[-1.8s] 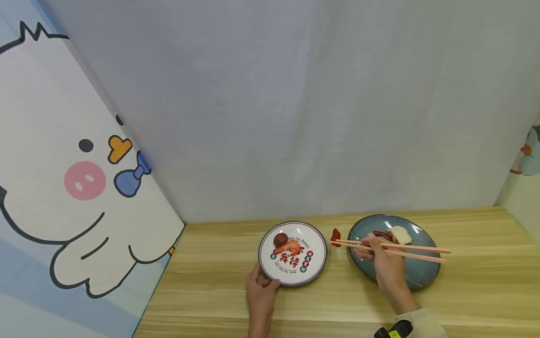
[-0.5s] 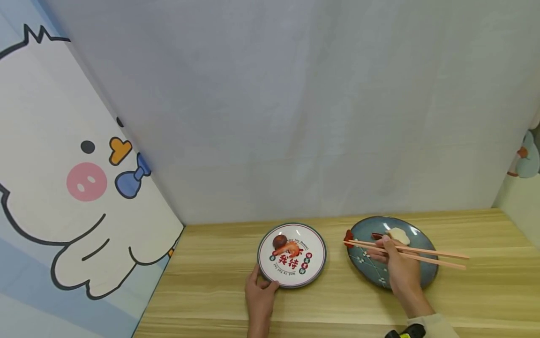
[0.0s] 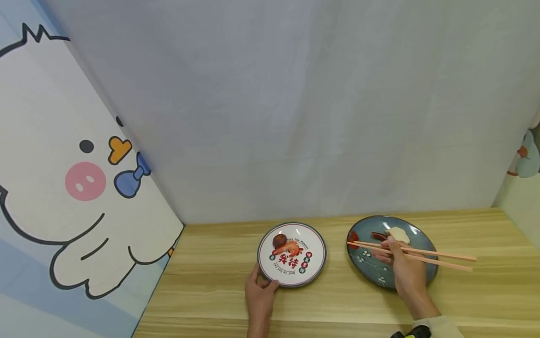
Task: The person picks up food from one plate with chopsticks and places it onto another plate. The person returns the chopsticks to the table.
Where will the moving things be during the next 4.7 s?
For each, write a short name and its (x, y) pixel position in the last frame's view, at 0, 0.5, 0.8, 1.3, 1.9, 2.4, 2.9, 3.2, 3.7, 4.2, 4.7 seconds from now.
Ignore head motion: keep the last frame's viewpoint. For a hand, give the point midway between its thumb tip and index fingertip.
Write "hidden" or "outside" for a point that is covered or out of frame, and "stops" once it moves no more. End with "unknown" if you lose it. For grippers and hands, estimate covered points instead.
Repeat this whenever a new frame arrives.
pair of wooden chopsticks: (413, 253) (418, 255) (422, 258) (429, 263) (437, 267) (442, 268) (446, 272) (451, 273) (459, 275) (466, 278) (467, 277)
dark red meat piece: (353, 239) (358, 242) (361, 245) (366, 249) (374, 252) (376, 253) (380, 256) (383, 256) (390, 257) (395, 260) (400, 257)
right hand: (375, 234) (379, 235) (383, 238) (389, 241) (396, 244) (399, 245) (404, 248) (408, 250) (415, 251) (420, 252) (427, 253)

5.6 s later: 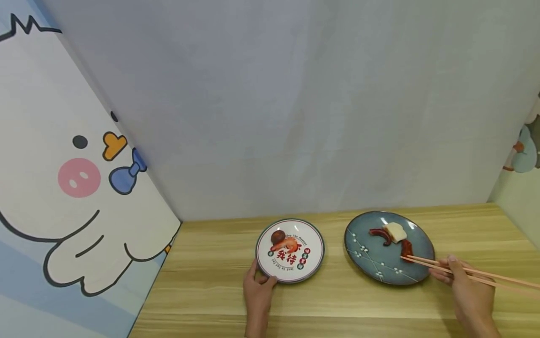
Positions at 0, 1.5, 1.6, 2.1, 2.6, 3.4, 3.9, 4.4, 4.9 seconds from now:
pair of wooden chopsticks: (469, 273) (469, 275) (470, 275) (469, 273) (464, 269) (447, 264) (439, 262) (432, 262) (422, 263)
right hand: (433, 249) (433, 251) (434, 252) (434, 250) (422, 246) (399, 239) (393, 239) (386, 241) (379, 242)

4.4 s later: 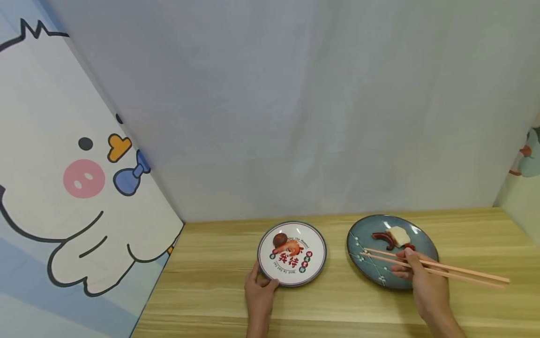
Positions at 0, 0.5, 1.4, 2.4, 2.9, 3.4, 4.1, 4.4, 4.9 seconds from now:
pair of wooden chopsticks: (435, 267) (425, 268) (414, 267) (396, 264) (384, 260) (370, 254) (360, 253) (354, 253) (347, 254)
right hand: (389, 244) (382, 246) (371, 246) (355, 246) (346, 243) (337, 238) (329, 239) (324, 238) (319, 240)

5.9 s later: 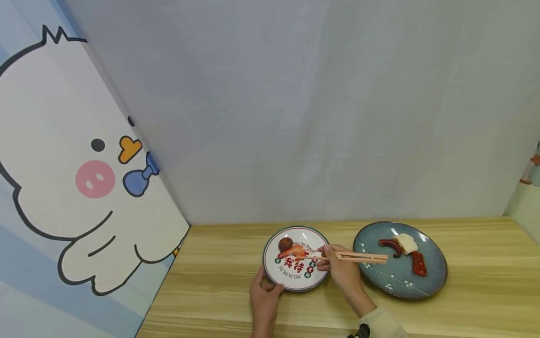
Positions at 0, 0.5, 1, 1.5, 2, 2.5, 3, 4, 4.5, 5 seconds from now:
pair of wooden chopsticks: (343, 256) (339, 255) (335, 253) (332, 251) (329, 251) (332, 250) (339, 248) (334, 257) (342, 256) (335, 255)

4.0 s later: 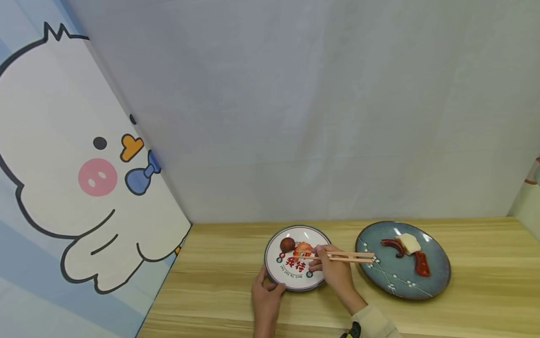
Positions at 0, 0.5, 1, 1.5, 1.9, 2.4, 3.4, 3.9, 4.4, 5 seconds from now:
pair of wooden chopsticks: (336, 256) (344, 256) (338, 254) (331, 255) (328, 252) (331, 250) (344, 255) (349, 257) (352, 258) (355, 258)
right hand: (309, 244) (320, 243) (314, 241) (310, 241) (308, 240) (310, 240) (319, 242) (323, 243) (327, 243) (330, 243)

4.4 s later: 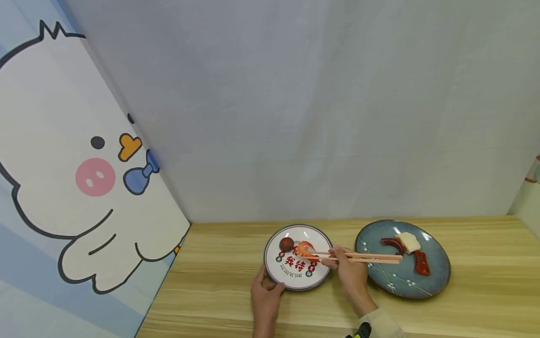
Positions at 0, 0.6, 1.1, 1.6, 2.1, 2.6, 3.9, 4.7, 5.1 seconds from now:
pair of wooden chopsticks: (352, 257) (355, 258) (360, 259) (364, 259) (369, 261) (373, 261) (386, 264) (394, 263) (398, 264)
orange shrimp: (304, 250) (305, 250) (307, 249) (310, 249) (314, 249) (316, 249) (327, 247) (335, 244) (339, 244)
right hand: (327, 242) (330, 242) (333, 243) (335, 242) (338, 243) (342, 242) (354, 242) (364, 241) (367, 241)

